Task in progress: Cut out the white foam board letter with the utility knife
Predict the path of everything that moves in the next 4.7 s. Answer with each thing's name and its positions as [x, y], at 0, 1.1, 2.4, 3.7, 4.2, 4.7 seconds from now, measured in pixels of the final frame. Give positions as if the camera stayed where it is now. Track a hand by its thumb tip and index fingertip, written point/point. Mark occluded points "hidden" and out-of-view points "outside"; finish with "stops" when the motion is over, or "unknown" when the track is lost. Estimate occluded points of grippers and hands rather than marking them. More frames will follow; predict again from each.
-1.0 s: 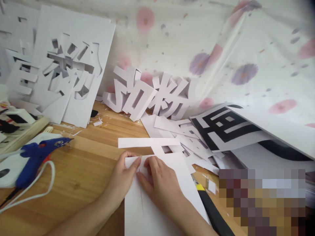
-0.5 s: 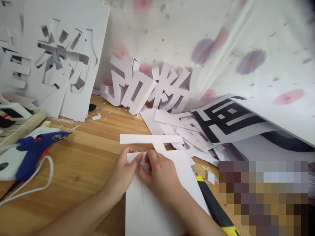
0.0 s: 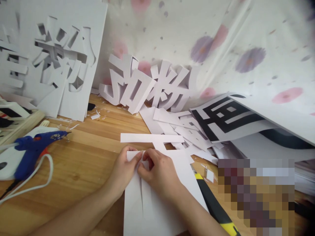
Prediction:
white foam board sheet with cutouts: [160, 186] [156, 181] [177, 158] [167, 152] [167, 151] [167, 149]
small white foam strip: [147, 186] [142, 178] [161, 158] [156, 164] [157, 152] [152, 153]
left hand: [144, 149]/[137, 152] [140, 145]/[133, 147] [162, 182]/[161, 176] [162, 171]/[159, 166] [161, 171]/[156, 164] [159, 170]/[158, 162]
right hand: [144, 164]/[146, 163] [141, 162]/[140, 156] [163, 143]/[166, 139] [158, 169]/[153, 160] [158, 160]/[156, 159] [155, 160]/[158, 162]

